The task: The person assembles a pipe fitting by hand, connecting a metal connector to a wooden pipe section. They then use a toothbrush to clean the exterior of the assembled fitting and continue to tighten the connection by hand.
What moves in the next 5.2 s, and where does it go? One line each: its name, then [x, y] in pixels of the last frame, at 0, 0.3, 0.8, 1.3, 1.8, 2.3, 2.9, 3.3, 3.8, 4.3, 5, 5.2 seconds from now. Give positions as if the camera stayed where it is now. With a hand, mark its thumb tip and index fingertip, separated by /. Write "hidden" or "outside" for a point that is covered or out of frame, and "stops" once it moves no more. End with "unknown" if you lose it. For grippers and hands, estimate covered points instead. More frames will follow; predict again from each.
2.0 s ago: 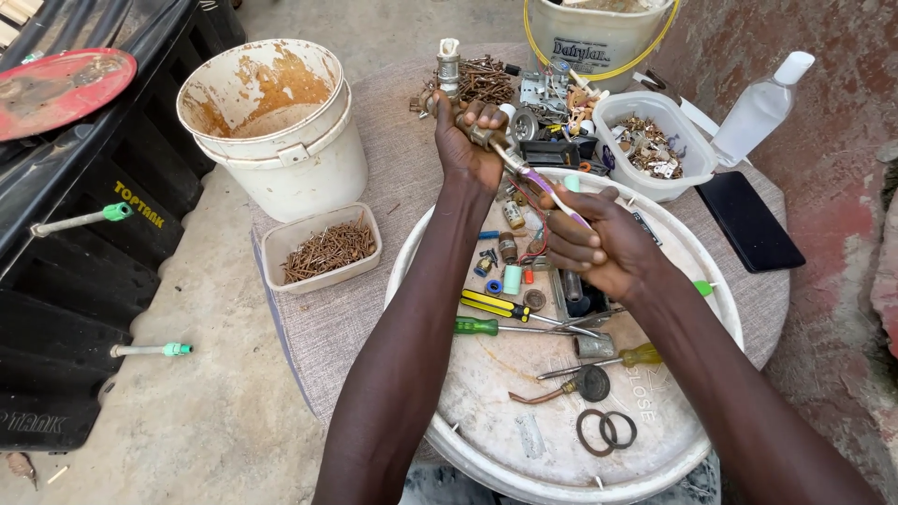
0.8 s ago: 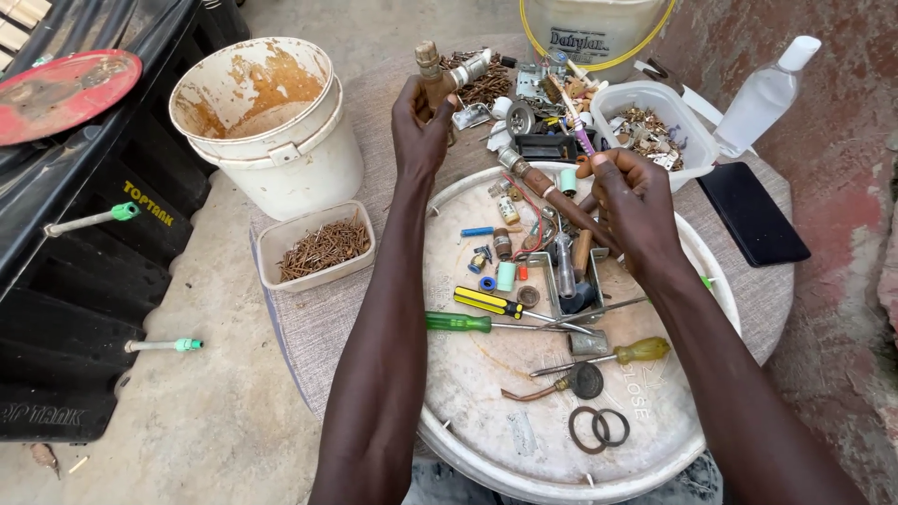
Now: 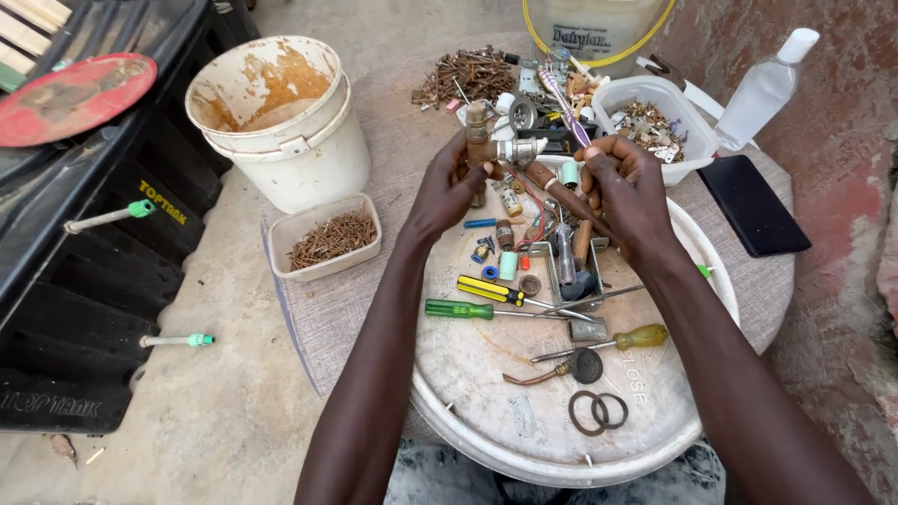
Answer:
metal T-shaped pipe fitting: [481, 149] [464, 139] [445, 131] [449, 140] [445, 132] [449, 131] [446, 128] [442, 128] [444, 132] [437, 140] [452, 137] [443, 134]
purple and white toothbrush: [574, 123] [582, 120] [572, 183] [550, 191] [528, 197] [523, 194] [524, 198] [515, 204] [514, 208] [536, 195] [524, 192] [522, 203]
left hand: [489, 164]/[496, 138] [478, 150]/[480, 130] [451, 119]/[451, 120] [458, 130]/[459, 133] [448, 121]/[451, 124] [451, 121]/[454, 124] [445, 114]/[452, 116] [434, 106]/[448, 120] [429, 114]/[449, 125] [424, 127]/[448, 101] [443, 120]/[459, 125] [430, 116]/[447, 125]
right hand: [590, 151]/[573, 157] [599, 151]/[581, 157] [599, 203]/[585, 183] [572, 205]/[568, 198] [552, 208]/[534, 226] [543, 201]/[536, 223] [536, 211]/[536, 206] [527, 207]/[510, 177] [521, 219]/[513, 194] [561, 218]/[563, 212] [545, 214]/[544, 207] [536, 204]/[517, 230]

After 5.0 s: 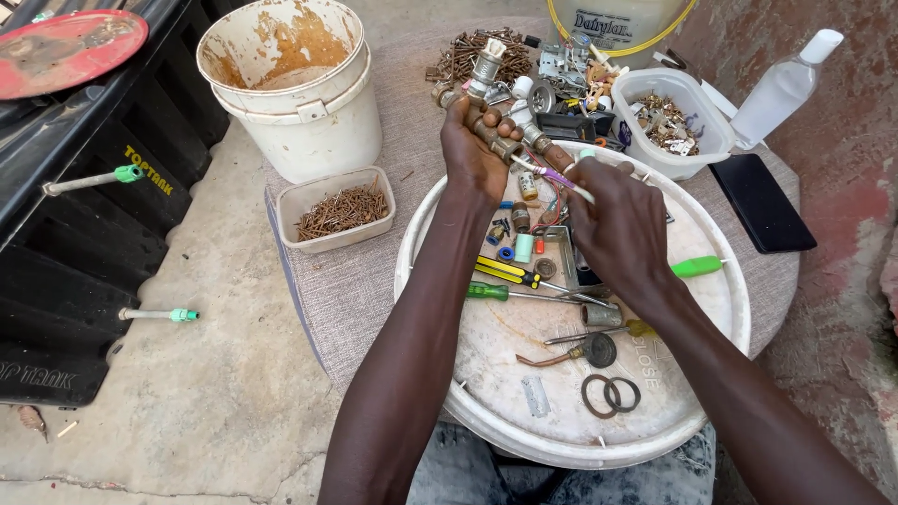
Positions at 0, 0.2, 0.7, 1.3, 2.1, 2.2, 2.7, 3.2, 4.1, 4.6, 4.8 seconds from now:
metal T-shaped pipe fitting: [473, 116] [466, 112] [470, 115] [472, 113] [465, 122] [464, 121] [488, 82] [520, 101] [468, 118] [471, 123] [475, 117]
purple and white toothbrush: [551, 175] [550, 185] [547, 175] [548, 183] [568, 175] [569, 175] [604, 132] [623, 129] [578, 172] [557, 173] [549, 173]
left hand: [466, 98]/[481, 105] [454, 93]/[471, 103] [460, 91]/[474, 106] [460, 98]/[483, 107] [441, 106]/[468, 109] [443, 105]/[467, 110] [504, 86]/[496, 68] [538, 107]/[530, 86] [462, 101]/[481, 103] [471, 103]/[479, 108] [474, 99]/[479, 100]
right hand: [571, 199]/[570, 192] [565, 187]/[543, 213] [566, 185]/[562, 182] [563, 196]/[566, 196] [591, 201]/[577, 196] [593, 194]/[580, 202] [618, 156]/[611, 176] [627, 158]/[617, 169] [605, 192]/[613, 209] [582, 181]/[589, 183] [585, 193]/[574, 186]

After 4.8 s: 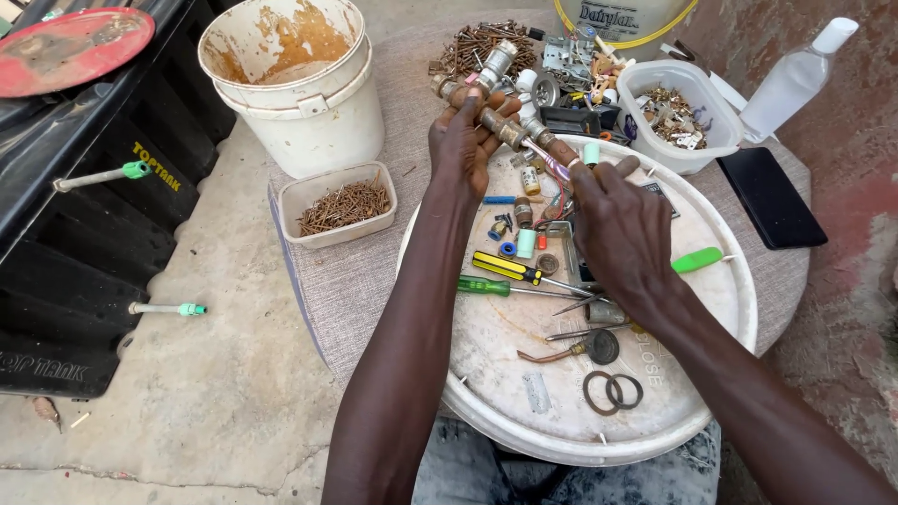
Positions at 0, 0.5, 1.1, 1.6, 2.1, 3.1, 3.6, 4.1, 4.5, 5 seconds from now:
metal T-shaped pipe fitting: [478, 108] [487, 91] [489, 98] [470, 104] [470, 111] [446, 113] [435, 116] [433, 124] [434, 128] [447, 119]
purple and white toothbrush: [553, 164] [552, 170] [545, 175] [566, 169] [542, 186] [507, 186] [523, 189] [524, 195] [526, 191] [491, 173]
left hand: [477, 89]/[482, 91] [481, 78]/[494, 76] [489, 86]/[497, 81] [457, 90]/[474, 90] [458, 95]/[475, 94] [430, 94]/[451, 101] [410, 93]/[448, 90] [401, 115]/[432, 117] [431, 123]/[435, 120] [419, 111]/[448, 118]
right hand: [589, 184]/[578, 177] [562, 180]/[535, 193] [560, 191]/[556, 219] [583, 192]/[571, 188] [550, 195]/[554, 232] [519, 195]/[539, 245] [543, 204]/[542, 241] [550, 224]/[531, 216] [552, 219]/[532, 194] [518, 201]/[502, 179]

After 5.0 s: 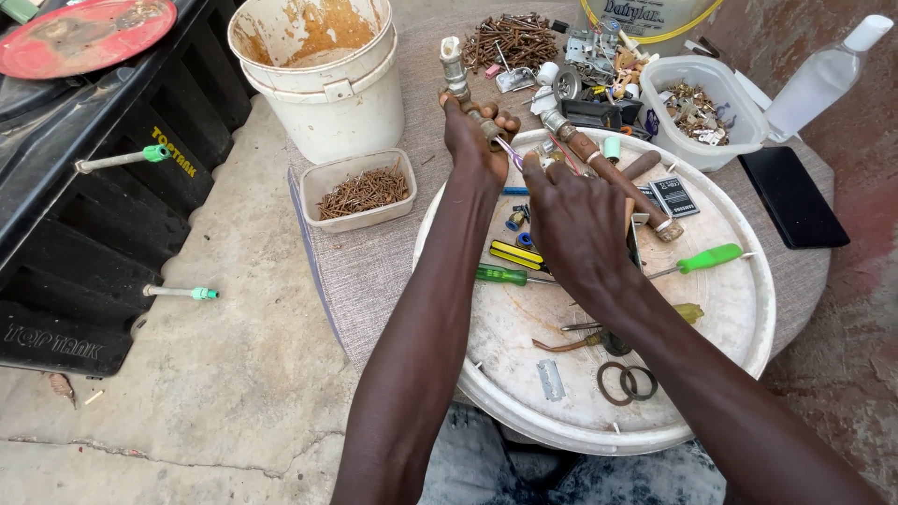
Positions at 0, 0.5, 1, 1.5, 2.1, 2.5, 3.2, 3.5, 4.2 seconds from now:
metal T-shaped pipe fitting: [470, 108] [468, 103] [473, 102] [464, 95] [455, 94] [497, 72] [484, 76] [483, 78] [472, 102]
purple and white toothbrush: [516, 160] [510, 169] [518, 172] [527, 171] [573, 139] [638, 125] [606, 124] [661, 140] hidden
long brown pipe with metal ends: [608, 170] [608, 170] [608, 170] [608, 170] [608, 170] [608, 170] [608, 170] [608, 170] [635, 168]
left hand: [442, 99]/[472, 107] [436, 96]/[464, 104] [449, 88]/[475, 94] [439, 81]/[472, 81] [450, 77]/[441, 71] [513, 79]/[499, 41] [504, 67]/[451, 50] [497, 64]/[480, 49] [476, 85]/[471, 90]
right hand: [542, 189]/[527, 167] [523, 193]/[524, 209] [534, 202]/[526, 186] [538, 186]/[515, 190] [594, 167]/[581, 135] [654, 155]/[636, 147] [614, 161]/[612, 146] [682, 170]/[672, 161] [622, 196]/[629, 195]

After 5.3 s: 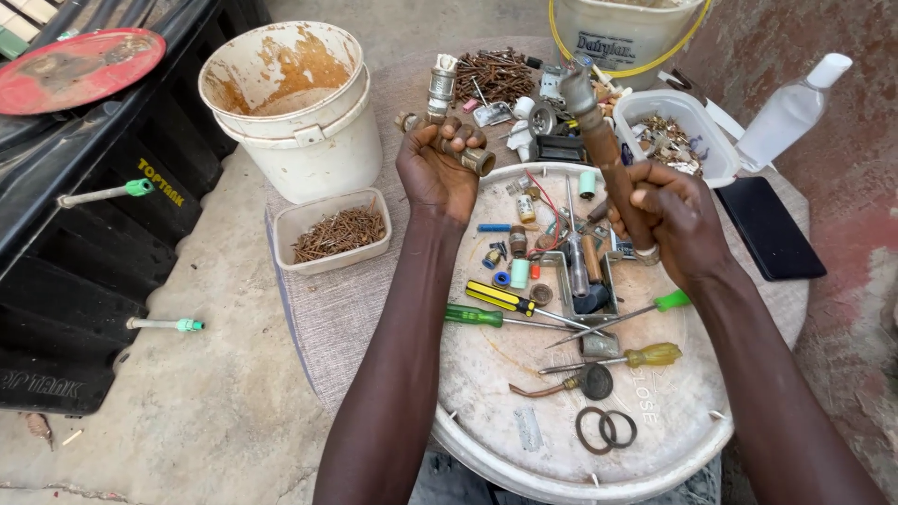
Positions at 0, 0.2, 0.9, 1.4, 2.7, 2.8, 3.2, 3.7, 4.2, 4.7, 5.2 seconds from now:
metal T-shaped pipe fitting: [441, 136] [448, 134] [438, 146] [438, 147] [457, 150] [453, 151] [454, 152] [458, 146] [452, 148] [483, 128] [486, 132]
long brown pipe with metal ends: [610, 163] [632, 157] [610, 190] [605, 217] [646, 257] stops
short threaded metal connector: [518, 241] [518, 241] [518, 241] [518, 241] [527, 175] [523, 175] [524, 178] [517, 178] [524, 179] [544, 160] [546, 161]
left hand: [437, 128]/[426, 141] [448, 126]/[437, 135] [441, 135]/[436, 137] [442, 137]/[439, 135] [456, 138]/[453, 143] [453, 141]/[450, 145] [454, 140]/[451, 144] [458, 136]/[451, 144] [447, 135]/[458, 135] [482, 118]/[482, 122] [480, 121]/[482, 139]
right hand: [635, 198]/[613, 188] [643, 171]/[615, 158] [608, 212]/[616, 199] [601, 218]/[603, 217] [511, 184]/[520, 159] [512, 186]/[517, 158] [512, 186]/[520, 164] [527, 164]/[523, 206] [508, 194]/[522, 177] [547, 165]/[554, 160] [556, 157]/[561, 186]

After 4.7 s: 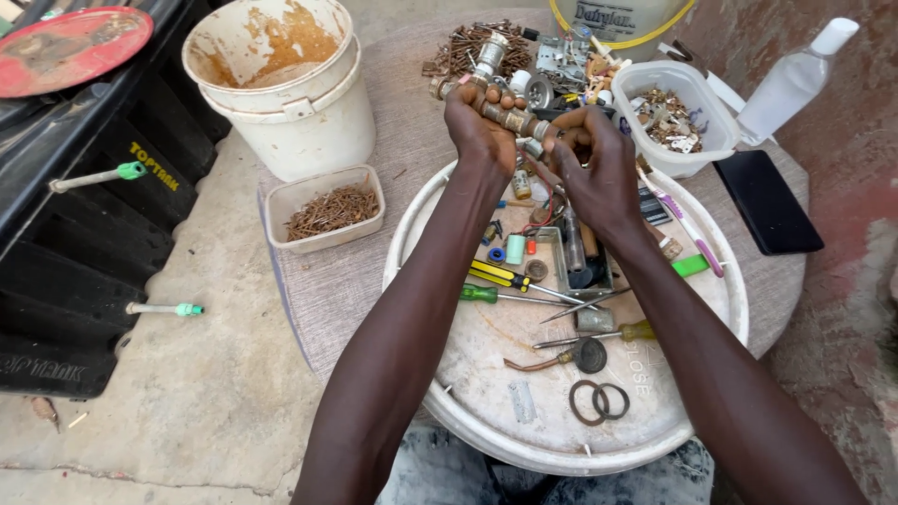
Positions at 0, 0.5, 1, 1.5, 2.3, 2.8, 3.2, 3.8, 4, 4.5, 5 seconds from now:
metal T-shaped pipe fitting: [481, 102] [483, 106] [478, 106] [476, 107] [480, 109] [478, 109] [477, 106] [476, 109] [478, 102] [495, 91] [504, 92]
short threaded metal connector: [543, 133] [545, 133] [534, 137] [538, 139] [539, 143] [535, 141] [531, 146] [527, 146] [525, 142] [546, 130] [547, 138]
left hand: [480, 92]/[480, 96] [478, 95]/[480, 113] [472, 90]/[477, 114] [466, 93]/[471, 115] [467, 92]/[475, 112] [470, 94]/[476, 98] [466, 92]/[475, 120] [466, 96]/[476, 121] [469, 89]/[474, 119] [486, 61]/[502, 66] [504, 62]/[518, 79]
right hand: [546, 137]/[553, 132] [555, 129]/[560, 160] [537, 137]/[544, 164] [530, 153]/[552, 147] [552, 127]/[537, 170] [540, 135]/[542, 155] [540, 137]/[542, 185] [530, 141]/[557, 178] [530, 135]/[555, 179] [540, 134]/[551, 139] [539, 137]/[544, 149]

